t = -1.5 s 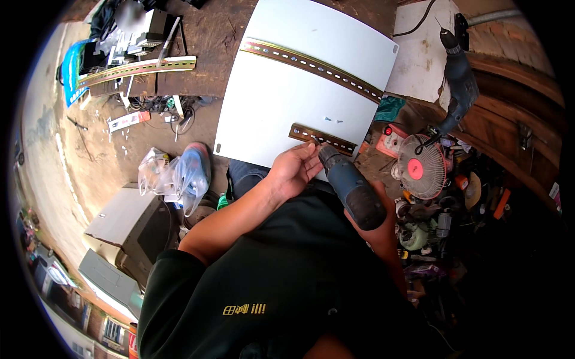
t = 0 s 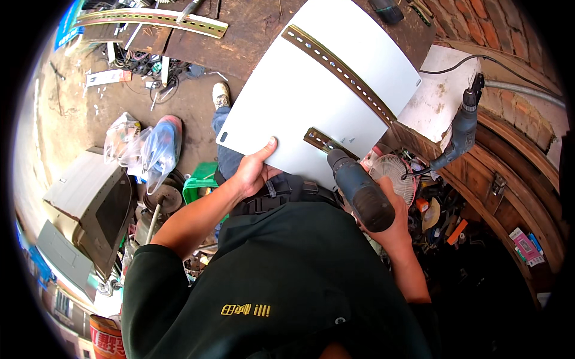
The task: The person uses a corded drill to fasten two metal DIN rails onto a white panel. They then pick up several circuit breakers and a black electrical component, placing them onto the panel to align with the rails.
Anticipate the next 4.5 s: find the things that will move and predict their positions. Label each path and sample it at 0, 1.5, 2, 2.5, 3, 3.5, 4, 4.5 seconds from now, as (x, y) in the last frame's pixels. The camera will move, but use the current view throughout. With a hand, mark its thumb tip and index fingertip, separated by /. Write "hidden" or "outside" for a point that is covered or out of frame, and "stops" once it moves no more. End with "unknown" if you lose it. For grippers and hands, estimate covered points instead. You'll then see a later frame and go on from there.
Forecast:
white panel with DIN rails: (319, 94) (316, 94) (329, 93) (330, 92) (338, 94) stops
dark blue cordless drill: (361, 190) (359, 187) (366, 190) (391, 210) (395, 219) (379, 225) (368, 223) (364, 223)
small silver screw: (342, 135) (342, 135) (342, 135) (342, 135) (348, 146) (354, 158) (351, 166) (351, 166)
left hand: (274, 137)/(282, 142) (275, 137)/(285, 143) (272, 143)/(274, 143) (255, 141)/(256, 146) (337, 127)/(338, 120) (348, 160)/(344, 156) (348, 158)/(348, 158) (349, 160)/(349, 163)
right hand: (356, 208)/(374, 190) (356, 200)/(372, 184) (366, 204)/(381, 187) (385, 226)/(399, 206) (381, 233)/(391, 219) (363, 236)/(372, 224) (350, 235)/(362, 223) (346, 231)/(361, 224)

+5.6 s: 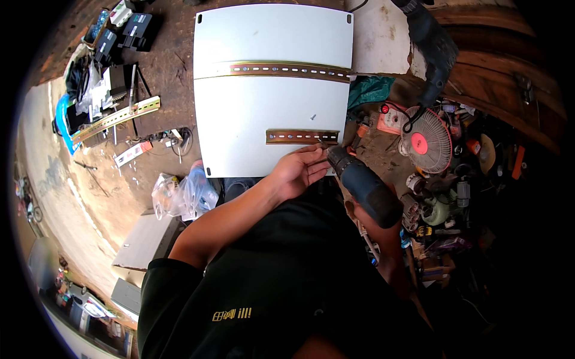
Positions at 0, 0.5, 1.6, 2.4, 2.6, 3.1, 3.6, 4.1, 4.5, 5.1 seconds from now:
dark blue cordless drill: (367, 187) (359, 182) (357, 160) (351, 159) (349, 159) (389, 170) (407, 190) (379, 197) (370, 203) (370, 191)
small silver screw: (314, 117) (314, 117) (314, 117) (314, 117) (314, 117) (314, 117) (320, 131) (326, 146) (326, 149) (329, 141)
left hand: (319, 150)/(324, 146) (313, 147)/(318, 144) (250, 149)/(266, 146) (252, 149)/(268, 146) (250, 149)/(265, 145) (253, 183)/(245, 184) (300, 108)/(306, 104) (318, 138)/(321, 137) (320, 142)/(322, 143) (325, 143)/(332, 145)
right hand: (355, 204)/(369, 191) (350, 200)/(363, 187) (359, 184)/(364, 156) (355, 177)/(362, 155) (358, 171)/(358, 146) (391, 190)/(393, 161) (394, 209)/(401, 195) (360, 214)/(371, 201) (362, 218)/(377, 202) (360, 210)/(375, 196)

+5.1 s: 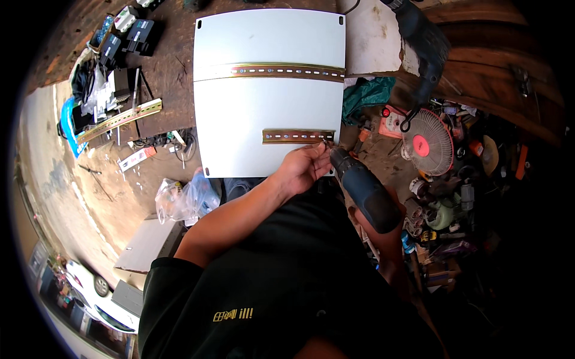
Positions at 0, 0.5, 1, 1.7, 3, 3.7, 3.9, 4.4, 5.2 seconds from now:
dark blue cordless drill: (367, 188) (366, 180) (371, 165) (373, 139) (369, 137) (369, 133) (367, 129) stops
left hand: (322, 144)/(328, 145) (323, 143)/(327, 142) (215, 179)/(219, 190) (302, 154)/(308, 145) (306, 144)/(309, 140) stops
right hand: (356, 209)/(372, 194) (357, 201)/(370, 184) (365, 187)/(374, 168) (377, 165)/(373, 143) (377, 157)/(375, 134) (380, 152)/(372, 129) (379, 149)/(371, 128) stops

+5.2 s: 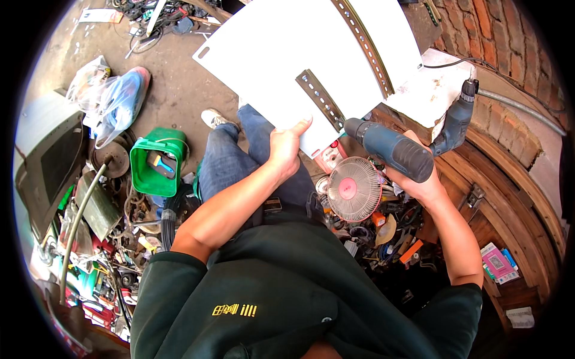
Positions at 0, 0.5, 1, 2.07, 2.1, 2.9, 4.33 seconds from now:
dark blue cordless drill: (392, 148) (383, 153) (409, 152) (399, 63) (392, 62) (398, 47) hidden
left hand: (310, 117)/(304, 113) (309, 116)/(304, 113) (305, 130)/(307, 116) unknown
right hand: (387, 168)/(395, 148) (386, 165)/(396, 146) (411, 177)/(417, 162) (380, 77)/(402, 62) (374, 71)/(401, 55) (392, 65)/(416, 43) unknown

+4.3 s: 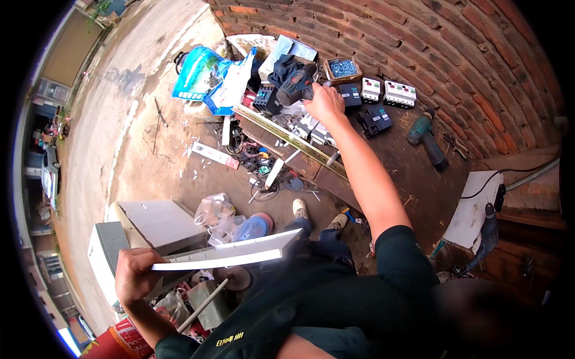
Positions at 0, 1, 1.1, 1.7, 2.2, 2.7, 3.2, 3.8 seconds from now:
white panel with DIN rails: (229, 252) (371, 213) (382, 210) (402, 226) (398, 221) (396, 223) (406, 222) (417, 225)
dark blue cordless drill: (296, 86) (311, 94) stops
white and black circuit breaker: (370, 90) (370, 90) (370, 90) (370, 90) (363, 88) (403, 115) (414, 181) (414, 217)
left hand: (164, 271)/(162, 265) (281, 178)/(281, 161) (306, 174)/(306, 156) (419, 181)/(425, 168) (359, 92)/(361, 75) (388, 97)/(403, 108) (401, 162)/(418, 180) (410, 229)/(419, 207)
right hand: (307, 103)/(315, 93) (391, 263)/(385, 240) (394, 266)/(390, 245) (419, 266)/(412, 263) (422, 262)/(417, 262) (422, 267)/(417, 266) (439, 256)/(439, 253) (403, 231)/(411, 205)

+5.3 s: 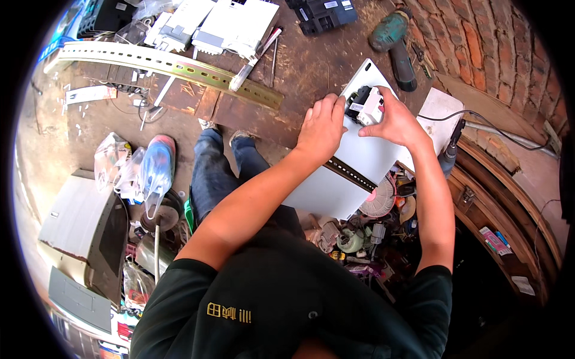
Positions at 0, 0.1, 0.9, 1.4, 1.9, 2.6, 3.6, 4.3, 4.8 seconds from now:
white panel with DIN rails: (350, 153) (351, 152) (353, 147) (348, 146) (339, 143) stops
white and black circuit breaker: outside outside outside outside outside outside (373, 119) stops
left hand: (344, 130)/(342, 99) (344, 129)/(342, 98) (337, 130)/(339, 99) (334, 120)/(337, 97) (332, 126)/(334, 100) (334, 123)/(336, 99) (332, 119)/(334, 93) (331, 120)/(331, 95) (330, 121)/(330, 97)
right hand: (362, 134)/(375, 88) (361, 132)/(376, 88) (350, 130)/(370, 89) (345, 127)/(367, 88) outside outside (359, 134)/(373, 100) (385, 69)/(393, 39) outside

